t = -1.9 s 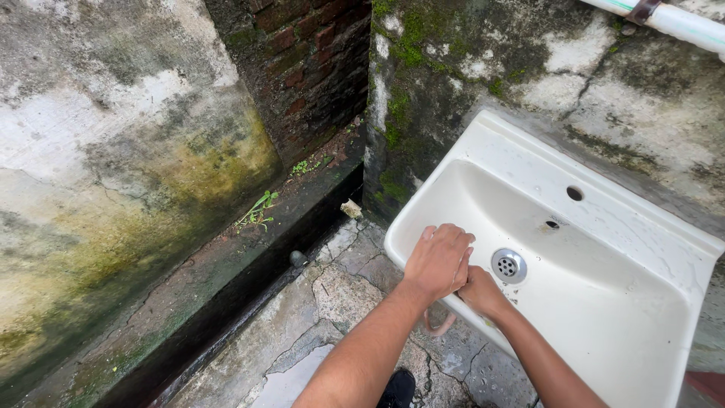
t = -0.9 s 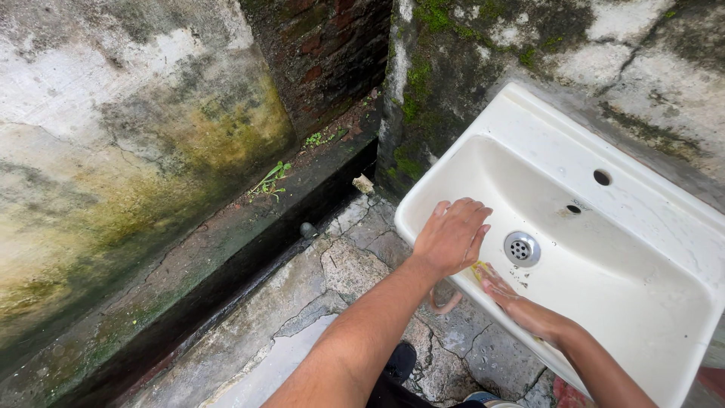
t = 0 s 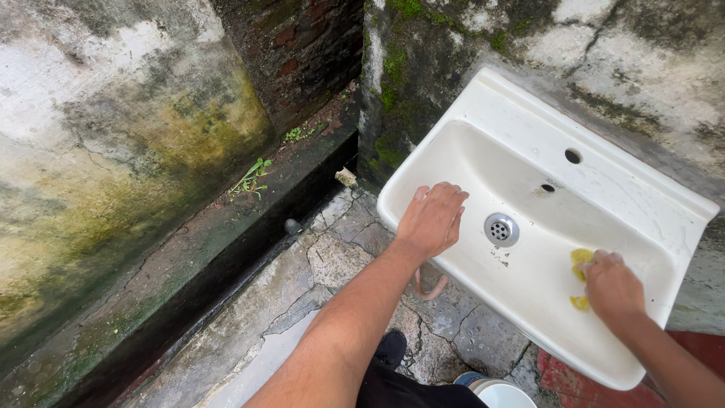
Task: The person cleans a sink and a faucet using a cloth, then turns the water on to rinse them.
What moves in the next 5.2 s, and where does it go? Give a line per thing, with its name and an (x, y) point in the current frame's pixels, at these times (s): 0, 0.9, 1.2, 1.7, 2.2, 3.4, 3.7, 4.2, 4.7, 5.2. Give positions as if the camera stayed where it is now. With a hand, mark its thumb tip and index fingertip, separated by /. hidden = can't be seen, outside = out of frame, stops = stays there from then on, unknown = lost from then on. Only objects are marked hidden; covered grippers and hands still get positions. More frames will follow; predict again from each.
yellow cloth: (581, 270) (543, 240) (581, 255) (498, 236) (483, 213) (448, 148) (470, 179) (459, 223) (531, 205) (557, 174)
left hand: (458, 211)/(463, 194) (457, 215)/(463, 203) (453, 216)/(458, 204) (450, 214)/(458, 200) (447, 214)/(455, 198) (438, 220)/(456, 197) stops
right hand: (589, 274)/(586, 270) (545, 247)/(551, 232) (586, 270)/(586, 262) (507, 245)/(510, 225) (487, 221)/(486, 204) (446, 156)/(453, 134) (464, 197)/(471, 172) (461, 223)/(460, 206) (564, 219)/(546, 194) (570, 195)/(558, 166)

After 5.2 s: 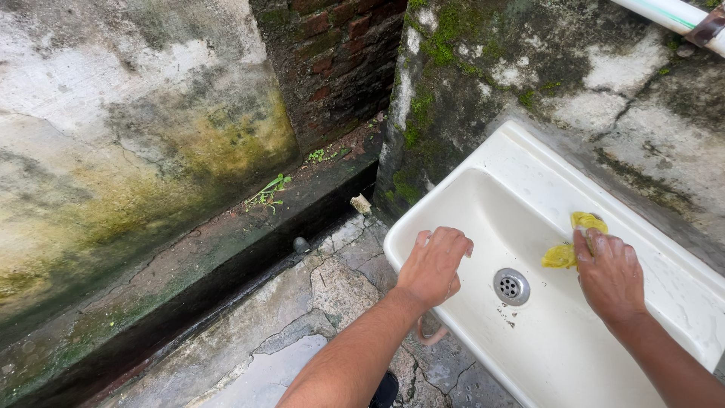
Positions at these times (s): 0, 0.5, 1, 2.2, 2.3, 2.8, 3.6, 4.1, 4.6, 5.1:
yellow cloth: (575, 238) (551, 299) (584, 339) (643, 343) (601, 358) (664, 388) (646, 334) outside (641, 352) outside
left hand: (445, 270)/(465, 252) (444, 268)/(465, 251) (449, 275)/(464, 261) (448, 270)/(465, 261) (449, 270)/(466, 262) (545, 340)/(571, 333) (604, 393)/(634, 389) outside (629, 396)/(659, 363) outside/(636, 383)
right hand: (588, 261)/(577, 230) (582, 322)/(574, 302) (603, 353)/(600, 340) (655, 372)/(655, 348) (622, 383)/(609, 362) (658, 396)/(682, 392) (678, 344)/(671, 360) outside (661, 355)/(680, 367) outside

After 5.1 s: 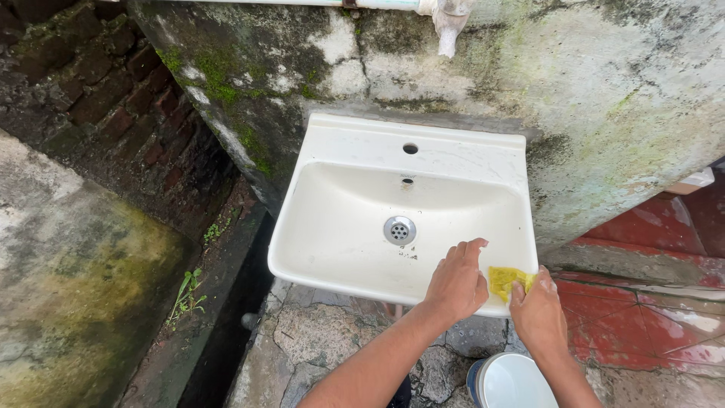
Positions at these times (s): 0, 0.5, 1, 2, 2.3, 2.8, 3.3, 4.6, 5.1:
yellow cloth: (509, 282) (483, 288) (456, 294) (461, 300) (463, 302) (397, 292) (446, 297) (474, 288) (475, 263)
left hand: (474, 279)/(480, 242) (415, 266)/(421, 238) (401, 271)/(411, 253) (399, 253)/(406, 237) (373, 244)/(378, 227) (368, 239)/(364, 229) (367, 238)/(363, 230) (363, 242)/(359, 236) (356, 243)/(357, 239)
right hand: (517, 284)/(544, 269) (419, 286)/(422, 289) (468, 301)/(458, 288) (418, 309)/(415, 296) (480, 322)/(464, 292) (413, 305)/(399, 279) (453, 315)/(439, 285) (482, 295)/(463, 281) (475, 276)/(464, 260)

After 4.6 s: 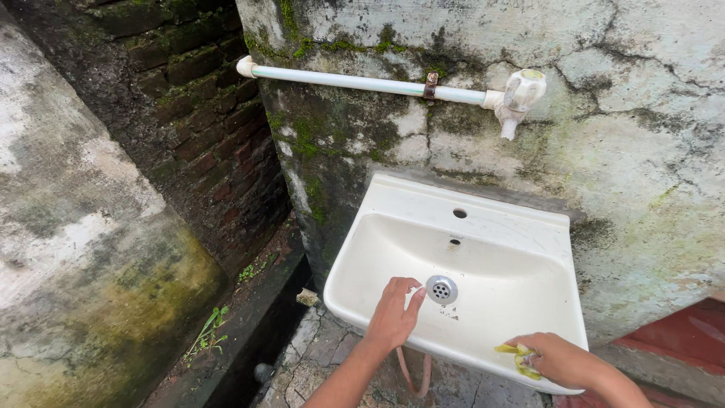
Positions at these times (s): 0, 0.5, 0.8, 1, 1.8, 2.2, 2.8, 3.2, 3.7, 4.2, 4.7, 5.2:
yellow cloth: (521, 358) (520, 334) (469, 341) (468, 263) (517, 193) (544, 132) (496, 192) (490, 201) (483, 204) (481, 204) (471, 206) (464, 250)
white plastic faucet knob: (526, 90) (526, 90) (526, 90) (526, 90) (527, 92) (537, 85) (531, 85) (541, 79) (540, 83) (538, 85) (536, 85) (533, 93)
left hand: (422, 291)/(416, 286) (415, 291)/(414, 289) (416, 291)/(416, 279) (442, 236)/(440, 215) (536, 113)/(503, 70) (541, 93)/(528, 64) (551, 95)/(512, 80) (563, 91)/(521, 70) (550, 92)/(514, 84) (550, 100)/(520, 96) (546, 101)/(511, 93) (529, 94)/(529, 68)
right hand: (530, 366)/(510, 349) (520, 348)/(508, 329) (472, 341)/(456, 338) (476, 258)/(465, 247) (534, 188)/(527, 171) (558, 127)/(556, 110) (505, 181)/(491, 174) (493, 192)/(481, 188) (491, 194)/(475, 190) (482, 189)/(468, 184) (483, 176)/(459, 180) (478, 252)/(468, 243)

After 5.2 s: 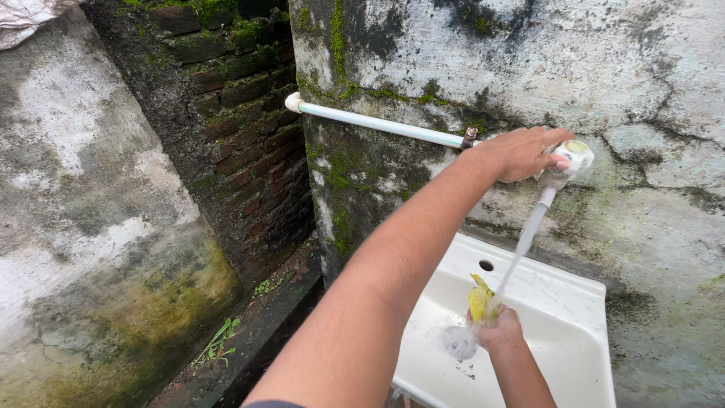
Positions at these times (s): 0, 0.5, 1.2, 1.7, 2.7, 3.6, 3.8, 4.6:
yellow cloth: (483, 300) (490, 312) (449, 312) (422, 354) (492, 381) (441, 328) (455, 338) (452, 336)
left hand: (568, 159)/(571, 133) (562, 170)/(597, 149) (443, 306)/(466, 310) (399, 353)/(396, 337) (397, 345)/(397, 338) stops
right hand: (498, 305)/(488, 294) (501, 311)/(489, 301) (451, 318)/(454, 296) (433, 368)/(417, 363) (487, 396)/(493, 377) (432, 350)/(438, 321) (447, 361)/(461, 336) (472, 354)/(459, 337)

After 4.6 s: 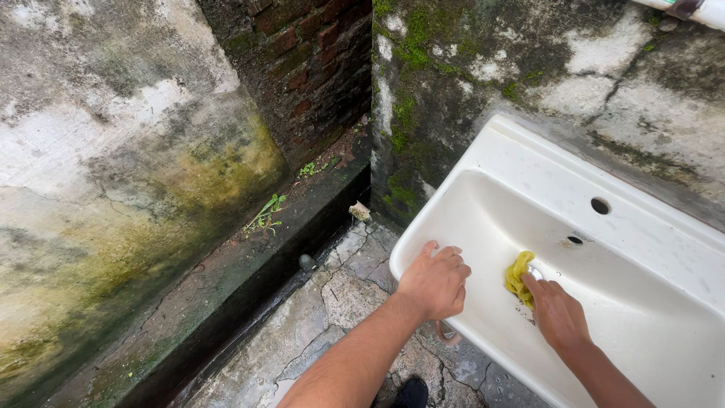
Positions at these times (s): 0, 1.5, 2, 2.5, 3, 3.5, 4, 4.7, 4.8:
yellow cloth: (519, 278) (529, 283) (522, 281) (511, 290) (503, 276) (504, 294) (543, 284) (512, 302) (505, 294)
right hand: (542, 303)/(527, 280) (522, 306)/(527, 287) (515, 301)/(520, 293) (513, 301)/(511, 292) (508, 291)/(497, 275) (508, 314)/(512, 297) (533, 304)/(549, 289) (506, 332)/(512, 304) (495, 322)/(504, 297)

